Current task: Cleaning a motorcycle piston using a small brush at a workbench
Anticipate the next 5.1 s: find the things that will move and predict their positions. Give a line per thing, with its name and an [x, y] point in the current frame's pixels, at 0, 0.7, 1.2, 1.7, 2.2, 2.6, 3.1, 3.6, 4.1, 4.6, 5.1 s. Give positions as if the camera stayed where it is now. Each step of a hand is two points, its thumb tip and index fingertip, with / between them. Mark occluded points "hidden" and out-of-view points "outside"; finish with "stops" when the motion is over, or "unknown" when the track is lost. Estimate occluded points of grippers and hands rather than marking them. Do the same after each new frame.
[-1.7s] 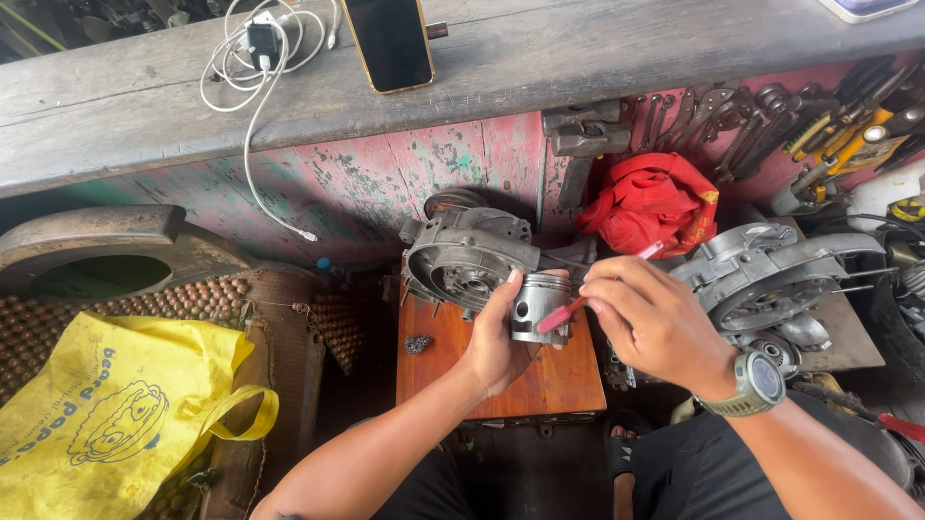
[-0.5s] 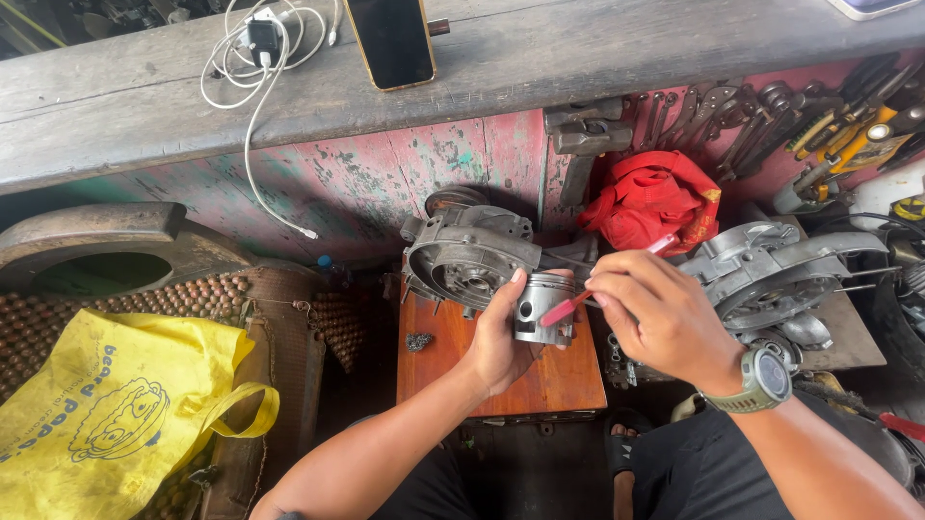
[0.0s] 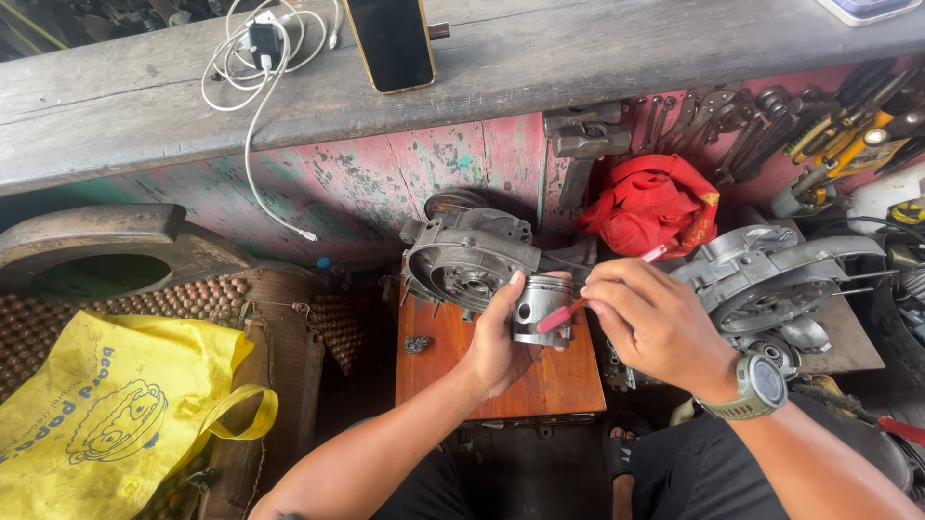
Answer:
pink toothbrush: [574, 306] [572, 310] [578, 308] [594, 304] [560, 304] [561, 314] [581, 298] [573, 311] [571, 314] [580, 300] [568, 320]
right hand: [596, 299]/[587, 298] [591, 303]/[581, 301] [601, 297]/[592, 298] [612, 296]/[599, 293] [577, 294]/[570, 293] [582, 303]/[571, 305] [603, 291]/[593, 289] [593, 303]/[582, 302] [591, 306]/[580, 305] [604, 295]/[593, 294] [590, 311]/[577, 310]

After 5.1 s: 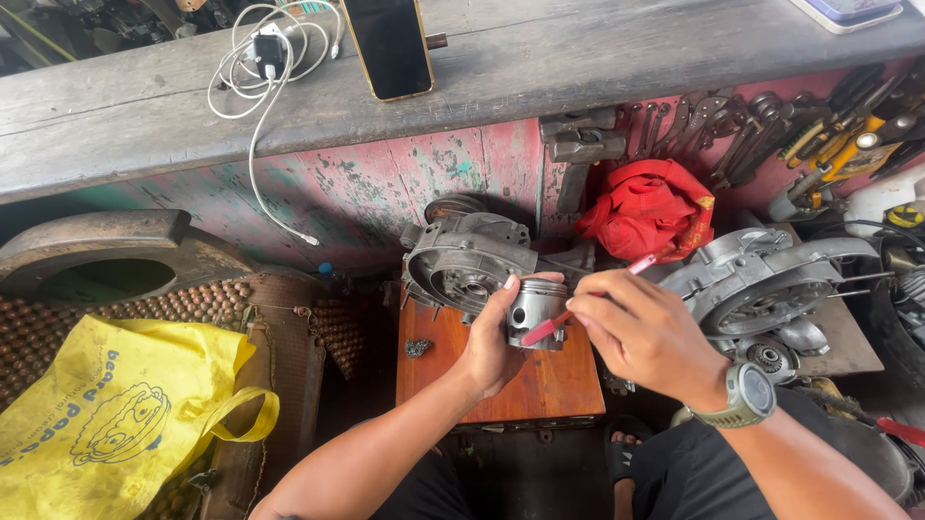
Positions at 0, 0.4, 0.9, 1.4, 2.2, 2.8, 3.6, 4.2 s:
pink toothbrush: [562, 318] [569, 308] [571, 304] [568, 309] [575, 296] [568, 309] [575, 298] [569, 308]
right hand: [583, 309]/[571, 308] [589, 301]/[577, 300] [589, 298]/[579, 298] [589, 301]/[575, 303] [597, 290]/[588, 289] [586, 302]/[575, 301] [597, 290]/[588, 290] [590, 302]/[577, 301]

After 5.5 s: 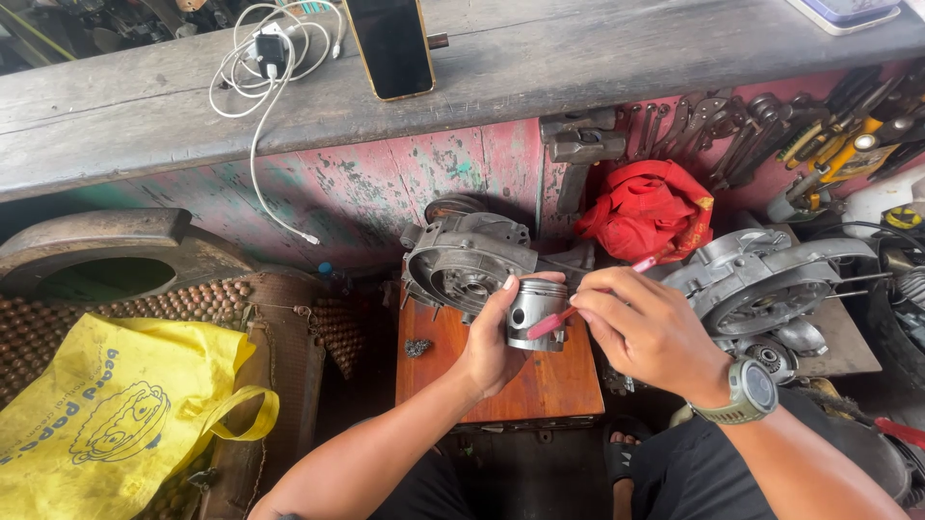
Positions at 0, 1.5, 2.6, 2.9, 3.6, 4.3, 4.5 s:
right hand: [585, 305]/[573, 304] [596, 291]/[587, 290] [590, 299]/[580, 298] [589, 300]/[577, 299] [586, 302]/[574, 301] [585, 303]/[576, 304] [594, 293]/[580, 295]

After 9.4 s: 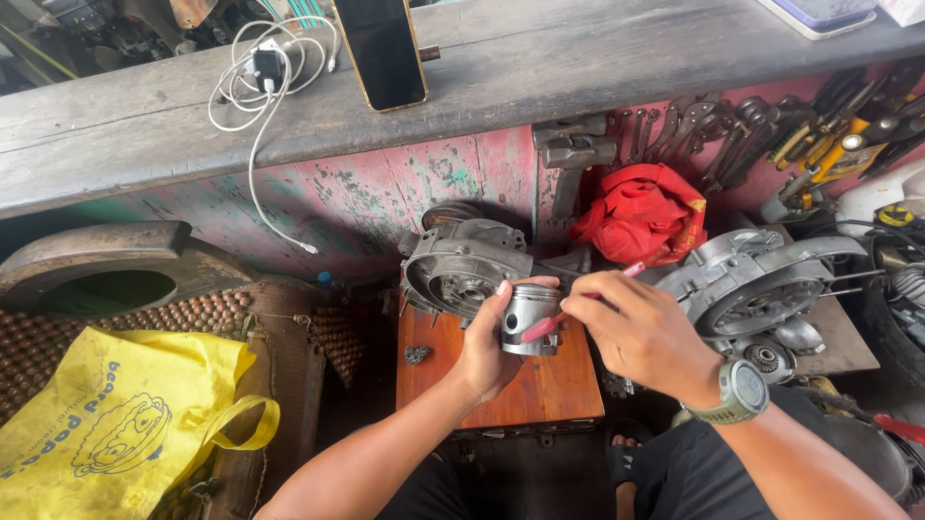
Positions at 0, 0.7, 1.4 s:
pink toothbrush: [561, 318] [566, 307] [572, 298]
right hand: [580, 303]/[564, 307] [587, 296]/[574, 301] [593, 287]/[580, 291]

